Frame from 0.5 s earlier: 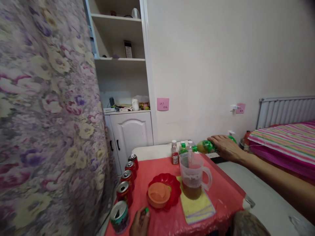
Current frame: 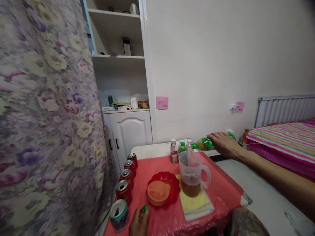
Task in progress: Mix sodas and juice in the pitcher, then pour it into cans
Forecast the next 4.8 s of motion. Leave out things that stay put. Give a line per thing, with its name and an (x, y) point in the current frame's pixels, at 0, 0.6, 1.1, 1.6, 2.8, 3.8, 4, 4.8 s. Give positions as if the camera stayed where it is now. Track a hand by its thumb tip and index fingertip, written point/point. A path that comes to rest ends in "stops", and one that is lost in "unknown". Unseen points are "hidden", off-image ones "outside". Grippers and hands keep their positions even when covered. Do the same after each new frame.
green plastic soda bottle: (213, 142) (213, 141) (214, 140) (215, 139) (214, 137) (212, 139) (212, 139) (209, 136)
right hand: (218, 145)/(207, 138) (219, 144)/(207, 137) (218, 142)/(207, 136) (219, 140)/(208, 134) (218, 139)/(206, 134) (215, 140)/(204, 137) (215, 140)/(203, 137) (211, 137)/(200, 135)

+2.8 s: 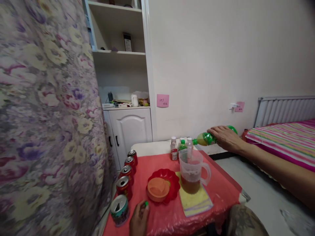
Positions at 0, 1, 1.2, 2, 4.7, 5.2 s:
green plastic soda bottle: (215, 136) (213, 137) (213, 137) (210, 134) (214, 140) (216, 143)
green bottle cap: (146, 204) (146, 203) (147, 203) (147, 203) hidden (168, 212)
right hand: (219, 137)/(207, 132) (216, 138)/(205, 135) (216, 138)/(204, 135) (212, 135)/(201, 133) (214, 142)/(206, 140) (218, 149)/(212, 137)

